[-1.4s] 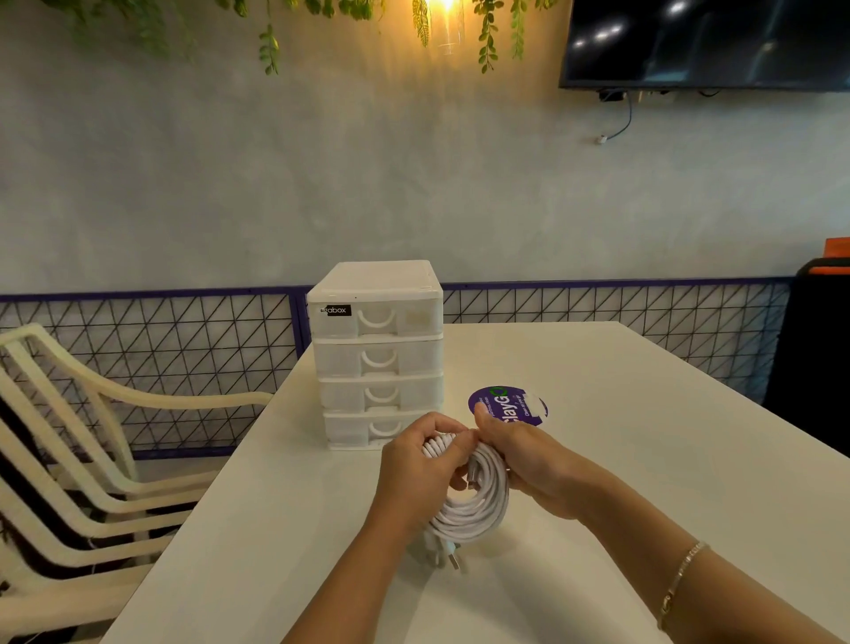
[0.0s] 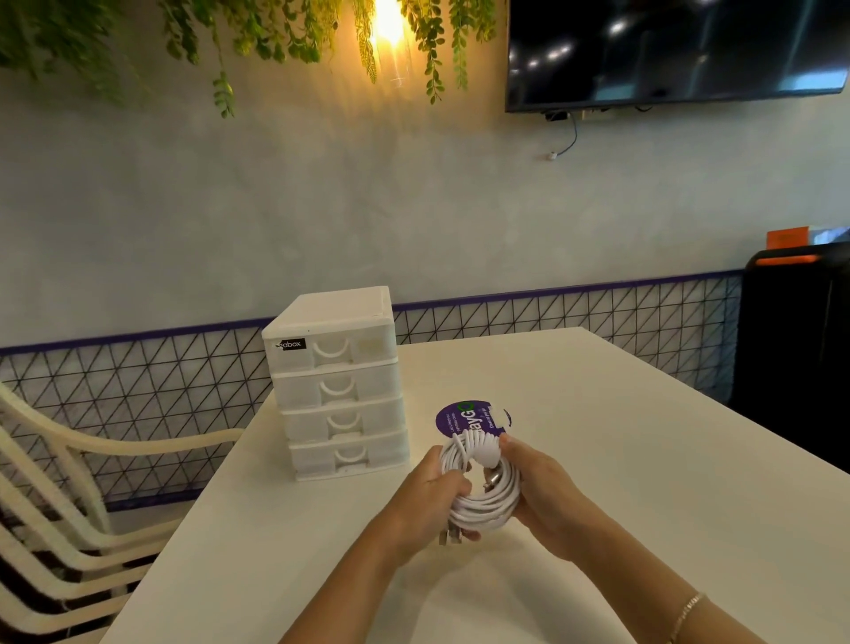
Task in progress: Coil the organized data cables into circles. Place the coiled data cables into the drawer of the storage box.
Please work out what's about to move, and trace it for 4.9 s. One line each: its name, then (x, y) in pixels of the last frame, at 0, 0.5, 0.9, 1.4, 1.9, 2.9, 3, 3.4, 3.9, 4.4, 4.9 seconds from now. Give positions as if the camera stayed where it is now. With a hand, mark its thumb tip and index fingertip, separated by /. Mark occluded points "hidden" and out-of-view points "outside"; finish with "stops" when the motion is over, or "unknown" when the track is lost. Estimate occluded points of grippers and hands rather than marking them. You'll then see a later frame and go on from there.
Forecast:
coiled white data cables: (479, 482) (492, 481) (502, 484) (514, 485) (517, 487) stops
translucent white plastic drawer: (349, 455) (349, 455) (349, 455) (349, 455) (349, 455) (349, 455) (349, 455) (348, 452) (344, 462) (343, 478) (334, 506)
left hand: (467, 477)/(476, 463) (477, 453)/(477, 431) (486, 474)/(486, 442) (500, 466)/(485, 472) (533, 486)/(504, 497) (495, 466)/(456, 443) (448, 416)/(424, 398) (326, 340)/(319, 309) (316, 329)/(320, 317) stops
right hand: (496, 438)/(471, 452) (505, 435)/(479, 443) (506, 438)/(500, 463) (539, 498)/(522, 489) (537, 498)/(518, 476) (510, 429)/(515, 409) (475, 419)/(477, 404) (364, 448)/(354, 445) (353, 462)/(353, 462) (358, 478)/(356, 462) (372, 573)/(392, 564)

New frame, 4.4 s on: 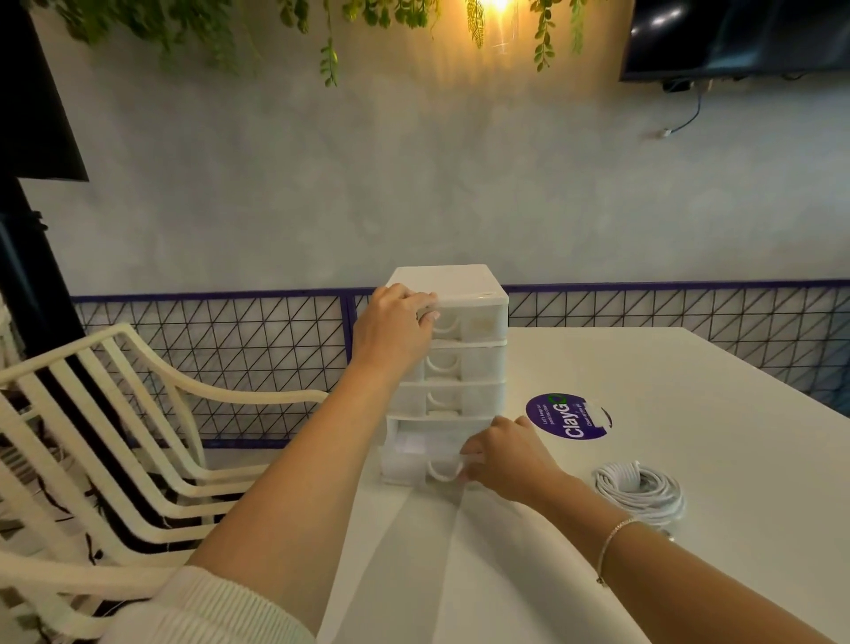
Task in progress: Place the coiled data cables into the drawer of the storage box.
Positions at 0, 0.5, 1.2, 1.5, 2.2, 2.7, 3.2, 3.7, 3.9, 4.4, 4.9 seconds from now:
coiled white data cables: (639, 494) (639, 494) (646, 499) (643, 496) (559, 411) (444, 449) (442, 451) (442, 451) (442, 451) (442, 451) hidden
translucent white plastic drawer: (440, 455) (440, 483) (448, 488) (448, 488) (448, 488) (448, 488) (448, 488) (443, 487) (444, 486) (446, 470) (444, 438)
left hand: (432, 306)/(432, 289) (429, 306)/(431, 289) (639, 484)/(598, 487) (652, 517)/(613, 502) (542, 420)/(543, 423) (432, 456)/(433, 460) (423, 460)/(409, 458) (445, 299)/(434, 266) (464, 307)/(454, 276) (457, 304)/(455, 286) (458, 305)/(454, 284)
right hand: (458, 457)/(453, 441) (473, 555)/(497, 551) (645, 464)/(656, 492) (653, 484)/(656, 496) (587, 417)/(567, 406) (461, 433)/(461, 431) (457, 457)/(462, 465) (494, 519)/(524, 417) (484, 530)/(529, 422) (484, 492)/(536, 401) (472, 437)/(540, 384)

